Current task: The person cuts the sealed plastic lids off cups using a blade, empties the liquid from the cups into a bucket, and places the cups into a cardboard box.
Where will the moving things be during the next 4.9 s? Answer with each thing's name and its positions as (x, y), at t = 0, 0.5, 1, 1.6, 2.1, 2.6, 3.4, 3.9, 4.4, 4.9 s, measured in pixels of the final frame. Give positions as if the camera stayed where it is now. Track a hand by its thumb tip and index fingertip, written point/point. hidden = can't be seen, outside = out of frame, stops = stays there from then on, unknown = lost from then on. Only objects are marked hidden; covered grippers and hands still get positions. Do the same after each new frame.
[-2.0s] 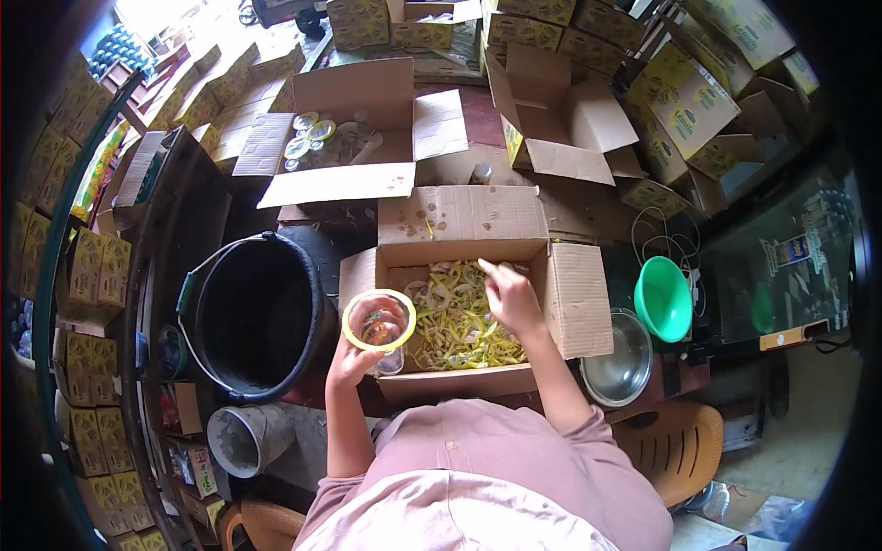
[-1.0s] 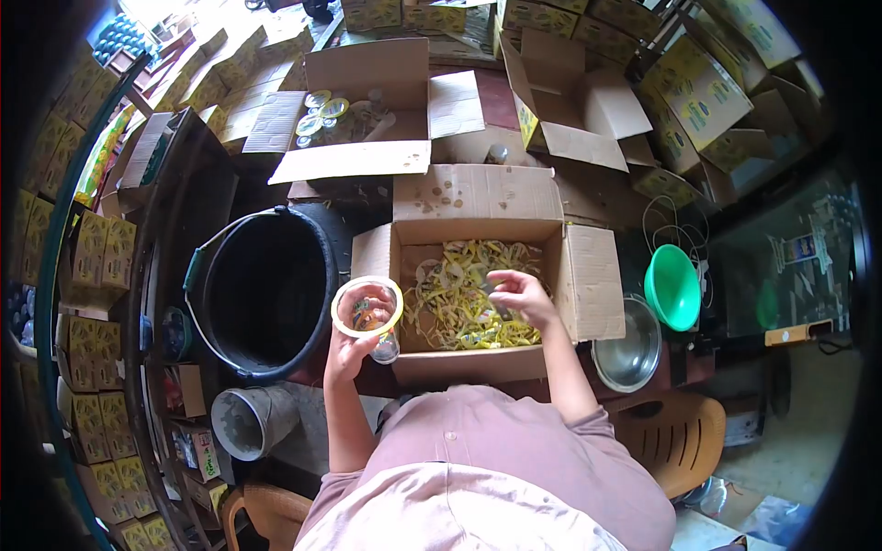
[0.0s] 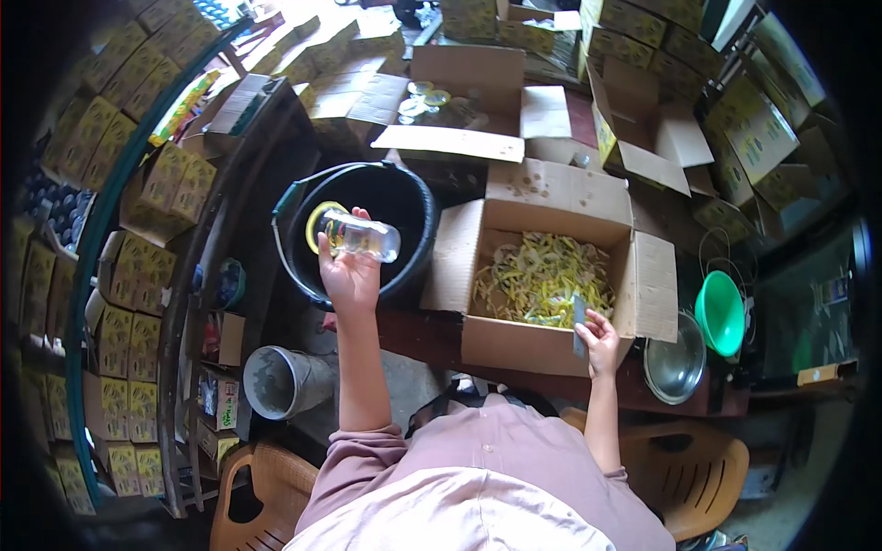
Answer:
clear plastic cup with yellow rim: (354, 234) (347, 231) (387, 186) (572, 144) (565, 178) (567, 183) (583, 169) stops
metal cutter blade: (579, 324) (584, 325) (609, 299) (632, 281) (633, 260) (631, 258) (623, 261) (619, 256) (602, 248) (606, 244)
left hand: (324, 236)/(344, 215) (330, 244)/(345, 221) (370, 177)/(384, 169) (571, 155)/(577, 144) (560, 192)/(560, 187) (556, 188)/(557, 186) (579, 173)/(581, 166) (585, 161)/(595, 133) (484, 97)/(461, 79) (495, 91)/(484, 81)
right hand: (577, 327)/(587, 310) (581, 327)/(593, 312) (607, 302)/(615, 288) (630, 287)/(637, 276) (633, 265)/(639, 257) (630, 262)/(636, 254) (622, 266)/(630, 256) (618, 262)/(626, 251) (601, 252)/(608, 243) (606, 248)/(612, 240)

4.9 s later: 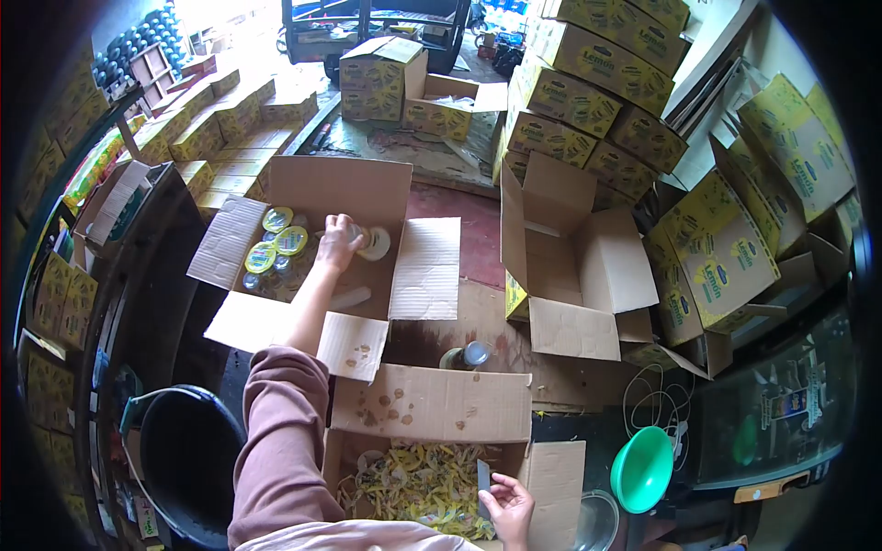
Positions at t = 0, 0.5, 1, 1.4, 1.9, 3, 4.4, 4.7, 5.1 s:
metal cutter blade: (484, 486) outside (451, 546) (229, 531) (167, 522) (173, 512) (191, 517) stops
clear plastic cup with yellow lemon lid: (354, 237) (199, 369) (138, 483) (188, 489) (183, 491) (193, 492) (210, 494) stops
left hand: (360, 238)/(347, 222) (196, 394)/(209, 351) (157, 494)/(133, 461) (208, 503)/(185, 481) (207, 504)/(171, 480) (213, 503)/(181, 480) (228, 514)/(199, 477) stops
right hand: (481, 494)/(494, 478) outside/(492, 543) outside/(457, 531) (244, 544)/(233, 530) (186, 536)/(167, 523) (197, 531)/(177, 516) (203, 519)/(191, 522) stops

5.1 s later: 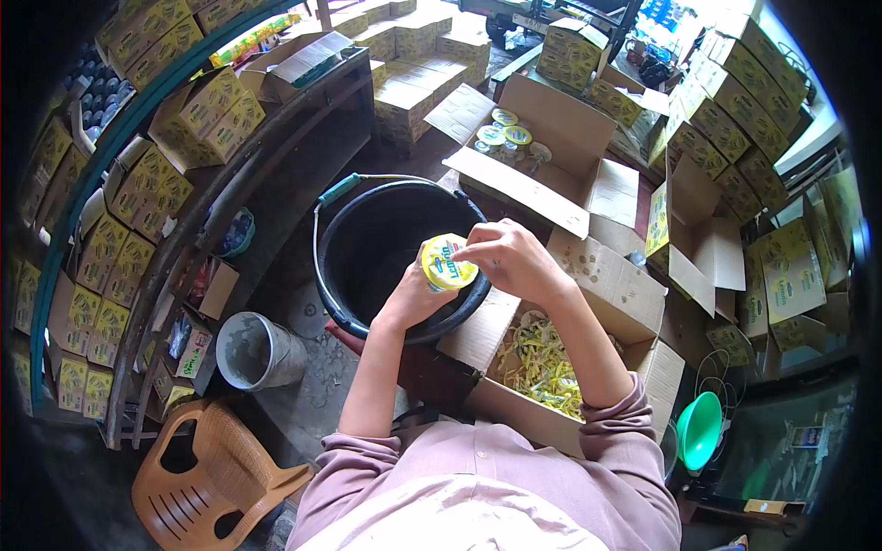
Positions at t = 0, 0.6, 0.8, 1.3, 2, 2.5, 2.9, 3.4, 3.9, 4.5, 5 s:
metal cutter blade: (459, 256) (452, 257) (451, 258) (447, 250) (590, 365) (597, 410) (608, 418) (598, 415) (599, 418) (606, 424) (610, 427)
clear plastic cup with yellow lemon lid: (445, 266) (447, 266) (445, 265) (439, 261) (410, 272) (405, 276) (403, 277) (401, 272) (394, 255) (399, 245) (398, 258)
left hand: (456, 290)/(447, 244) (454, 289)/(446, 244) (454, 287)/(443, 245) (446, 282)/(432, 242) (424, 286)/(421, 249) (411, 279)/(419, 257) (413, 276)/(416, 262) (413, 272)/(416, 262) (403, 246)/(405, 241) (395, 255)/(404, 242) (399, 273)/(401, 253)
right hand: (471, 262)/(458, 259) (476, 263)/(456, 263) (480, 258)/(460, 261) (478, 250)/(460, 252) (584, 363)/(582, 352) (599, 418)/(603, 409) (608, 425)/(615, 413) (598, 424)/(605, 413) (599, 428)/(606, 417) (605, 433)/(613, 423) (609, 440)/(618, 429)

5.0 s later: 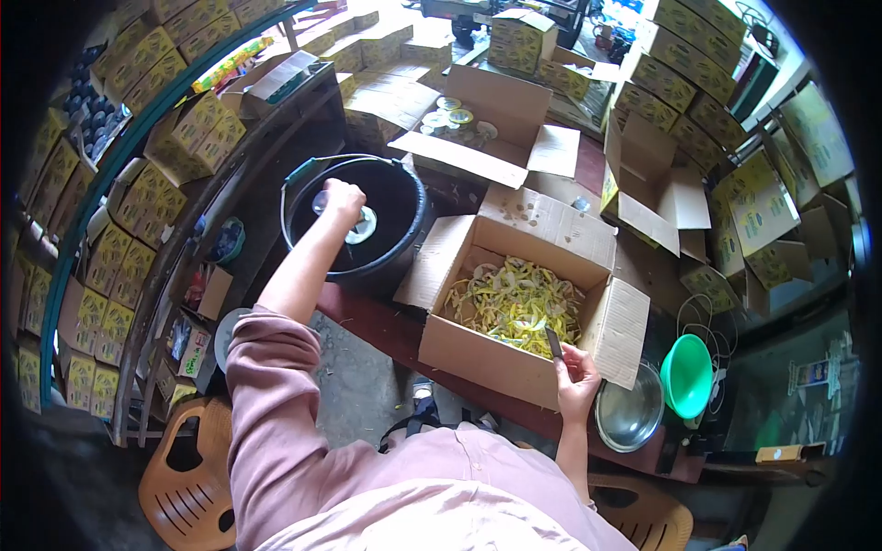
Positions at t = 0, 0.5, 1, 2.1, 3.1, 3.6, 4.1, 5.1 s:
metal cutter blade: (554, 347) (570, 353) (561, 351) (577, 352) (609, 328) (603, 298) (601, 294) (610, 302)
clear plastic cup with yellow lemon lid: (345, 215) (343, 255) (350, 245) (355, 244) (470, 216) (577, 293) (576, 295) (581, 326)
left hand: (346, 226)/(348, 211) (357, 254)/(336, 238) (357, 256)/(332, 252) (370, 248)/(351, 246) (474, 213)/(469, 197) (573, 316)/(577, 275) (573, 321)/(576, 273) (573, 346)/(589, 348)
right hand: (557, 362)/(562, 348) (574, 368)/(580, 355) (563, 366)/(570, 353) (577, 366)/(586, 354) (603, 337)/(615, 326) (621, 318)/(620, 304) (614, 314)/(616, 298) (612, 311)/(629, 288)

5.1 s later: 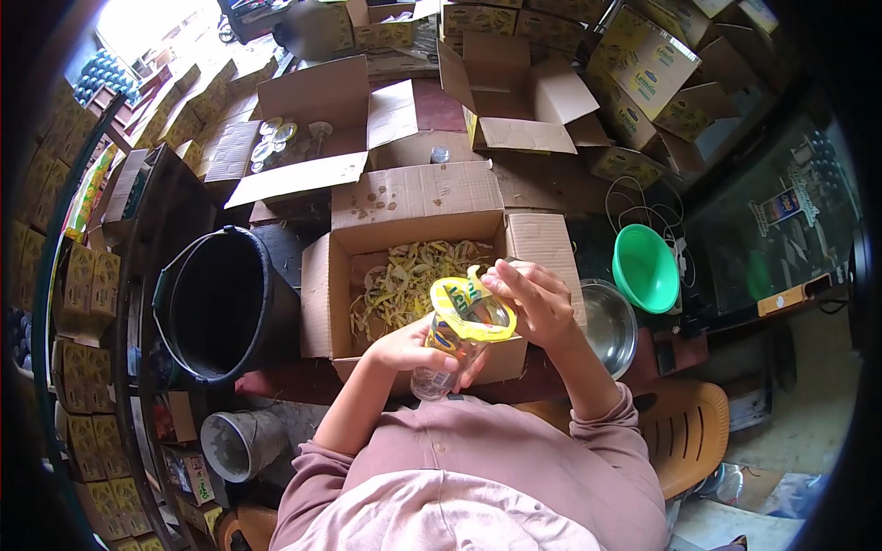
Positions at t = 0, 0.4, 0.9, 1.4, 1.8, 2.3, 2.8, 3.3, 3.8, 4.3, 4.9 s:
metal cutter blade: (481, 287) (488, 277) (489, 275) (477, 290) (478, 291) (474, 274) (459, 250) (455, 250) (500, 233) (506, 240) (499, 248)
clear plastic cup with yellow lemon lid: (456, 333) (455, 312) (460, 293) (460, 311) (460, 327) (448, 327) (441, 325) (437, 323) (458, 281) (461, 292) (473, 310)
left hand: (452, 370)/(484, 349) (445, 329)/(465, 278) (474, 325)/(456, 276) (466, 351)/(474, 300) (461, 372)/(484, 347) (413, 347)/(474, 348) (399, 333)/(456, 350) (397, 325)/(463, 344) (458, 315)/(444, 255) (468, 325)/(446, 268) (480, 351)/(474, 281)
right hand: (494, 290)/(495, 260) (497, 276)/(499, 244) (501, 277)/(495, 247) (495, 283)/(497, 257) (493, 292)/(492, 263) (471, 294)/(469, 268) (454, 279)/(456, 258) (451, 282)/(448, 267) (489, 258)/(481, 243) (495, 266)/(495, 246) (488, 277)/(485, 268)

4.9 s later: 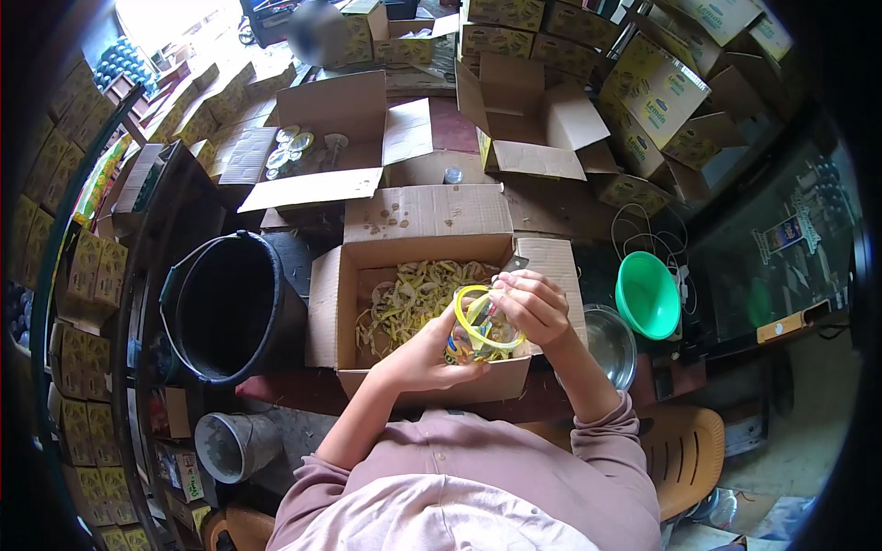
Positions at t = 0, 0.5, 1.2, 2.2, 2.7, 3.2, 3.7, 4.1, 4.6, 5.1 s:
metal cutter blade: (510, 273) (485, 282) hidden (441, 305) (440, 278) (436, 280) (433, 287) (440, 278) (437, 281) (450, 270)
clear plastic cup with yellow lemon lid: (481, 331) (464, 358) (440, 308) (389, 312) (397, 298) (395, 299) (388, 294) (389, 295) (392, 293) (400, 298)
left hand: (486, 370)/(484, 303) (451, 395)/(472, 394) (443, 355)/(446, 293) (423, 343)/(372, 274) (423, 337)/(383, 265) (413, 336)/(386, 264) (414, 334)/(378, 261) (415, 337)/(386, 262) (418, 336)/(394, 263) (420, 344)/(407, 271)
right hand: (497, 300)/(495, 292) (479, 314)/(479, 304) (504, 320)/(487, 287) (436, 323)/(445, 315) (443, 300)/(444, 282) (439, 296)/(437, 281) (433, 304)/(434, 292) (440, 296)/(444, 282) (436, 301)/(437, 285) (445, 294)/(452, 279)

